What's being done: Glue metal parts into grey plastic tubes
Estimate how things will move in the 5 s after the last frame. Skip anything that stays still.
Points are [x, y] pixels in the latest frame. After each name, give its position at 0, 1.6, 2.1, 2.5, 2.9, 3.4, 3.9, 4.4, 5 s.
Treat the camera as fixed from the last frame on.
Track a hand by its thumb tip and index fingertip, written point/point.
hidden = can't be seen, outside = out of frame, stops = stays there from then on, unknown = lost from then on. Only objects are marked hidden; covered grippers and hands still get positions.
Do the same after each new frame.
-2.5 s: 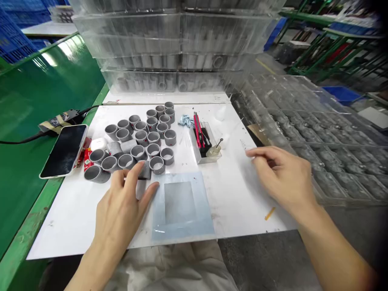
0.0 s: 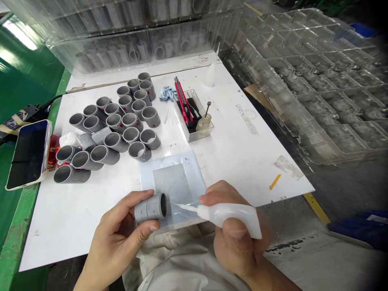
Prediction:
white glue squeeze bottle: [229, 217] hidden hidden hidden [226, 200] [217, 199] [217, 206] [221, 194] [219, 195]
left hand: [158, 215]/[151, 194] [154, 217]/[152, 197] [154, 217]/[152, 197] [155, 217]/[151, 196] [152, 220]/[153, 205] [151, 219]/[154, 208] [151, 219]/[153, 201] [152, 218]/[150, 203] [152, 221]/[153, 204]

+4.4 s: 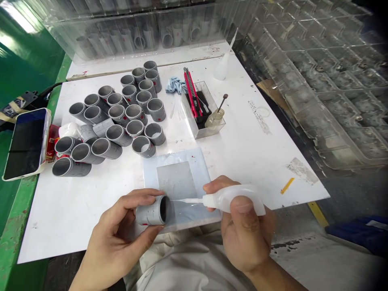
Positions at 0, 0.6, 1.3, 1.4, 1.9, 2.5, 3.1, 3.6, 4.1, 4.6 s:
white glue squeeze bottle: [235, 200] [232, 199] [234, 205] [240, 202] [234, 197] [232, 196] [231, 200] [237, 197] [226, 199] [221, 196]
left hand: [154, 218]/[153, 203] [155, 220]/[157, 204] [156, 220]/[157, 205] [156, 221]/[156, 207] [152, 223]/[151, 229] [151, 221]/[153, 231] [150, 222]/[152, 233] [151, 218]/[154, 200] [147, 214]/[151, 214] [148, 212]/[153, 214]
right hand: [236, 196]/[210, 194] [231, 196]/[207, 193] [237, 200]/[210, 203] [246, 196]/[215, 199] [237, 192]/[212, 193] [233, 190]/[210, 191] [231, 195]/[209, 197] [242, 189]/[215, 195] [222, 194]/[201, 199] [217, 188]/[196, 198]

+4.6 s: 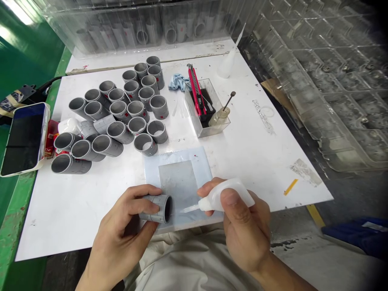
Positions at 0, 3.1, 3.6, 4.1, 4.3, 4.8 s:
white glue squeeze bottle: [227, 196] [238, 104] stops
round metal insert part: hidden [260, 164] [245, 163] [240, 164] [208, 190] [180, 200]
right hand: [223, 188]/[200, 198] [276, 164]/[258, 150] [249, 163]/[260, 167] [249, 166]/[242, 164] [219, 194]/[212, 184] [188, 206]/[184, 196]

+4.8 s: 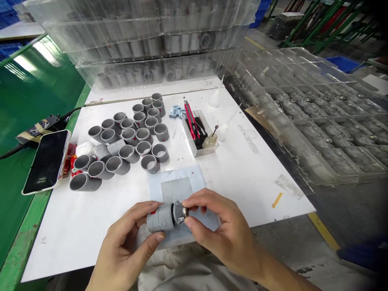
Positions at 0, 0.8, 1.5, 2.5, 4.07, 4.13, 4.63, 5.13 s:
grey plastic tube: [161, 218] [160, 220] [159, 209] [169, 200] [174, 203] [177, 208] [180, 213] [179, 212]
round metal insert part: [179, 213] [178, 215] [176, 204] [170, 200] [174, 203] hidden hidden hidden
thin metal applicator rod: [215, 132] [215, 132] [215, 132] [217, 130] [253, 132] [251, 121] [239, 120] [192, 204]
left hand: [158, 228]/[155, 207] [159, 228]/[157, 210] [160, 218]/[145, 196] [170, 208]/[167, 188] [172, 211]/[171, 193] [173, 212]/[175, 195] [174, 216]/[183, 204] [174, 216]/[181, 201]
right hand: [187, 218]/[182, 208] [184, 220]/[180, 211] [185, 223]/[173, 202] [219, 127]/[218, 126] [260, 129]/[266, 123] [266, 114]/[267, 113] [248, 110]/[245, 113] [190, 207]/[186, 207]

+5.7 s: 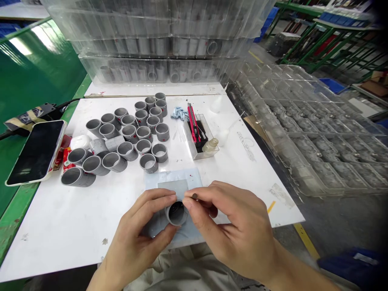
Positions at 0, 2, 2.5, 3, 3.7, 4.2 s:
grey plastic tube: [78, 177] [78, 177] [78, 177] [120, 219] [157, 224] [156, 224]
white glue squeeze bottle: [223, 137] [241, 136] [243, 170] [247, 216] [233, 218] [222, 219]
thin metal applicator rod: [189, 200] [219, 133] stops
right hand: [190, 200]/[188, 205] [234, 138]/[236, 142] unknown

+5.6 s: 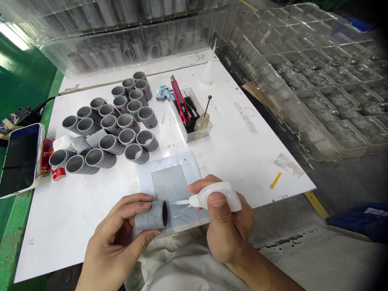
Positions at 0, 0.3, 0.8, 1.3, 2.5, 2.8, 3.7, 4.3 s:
grey plastic tube: [152, 216] [148, 217] [143, 208] [146, 210] [147, 209] [146, 209] [147, 212] [148, 213]
white glue squeeze bottle: [216, 196] [233, 197] [226, 208] [211, 203] [210, 198] [210, 197] [215, 193] [214, 192]
left hand: [152, 223]/[148, 209] [153, 226]/[146, 206] [148, 213]/[139, 199] [150, 214]/[143, 199] [150, 217]/[143, 201] [150, 217]/[144, 200] [147, 222]/[138, 225] [148, 224]/[139, 229]
right hand: [209, 195]/[190, 193] [241, 195]/[205, 194] [223, 208]/[198, 194] [201, 203]/[187, 194] [204, 197]/[188, 190] [204, 195]/[187, 194] [214, 189]/[191, 188] [213, 191]/[192, 188]

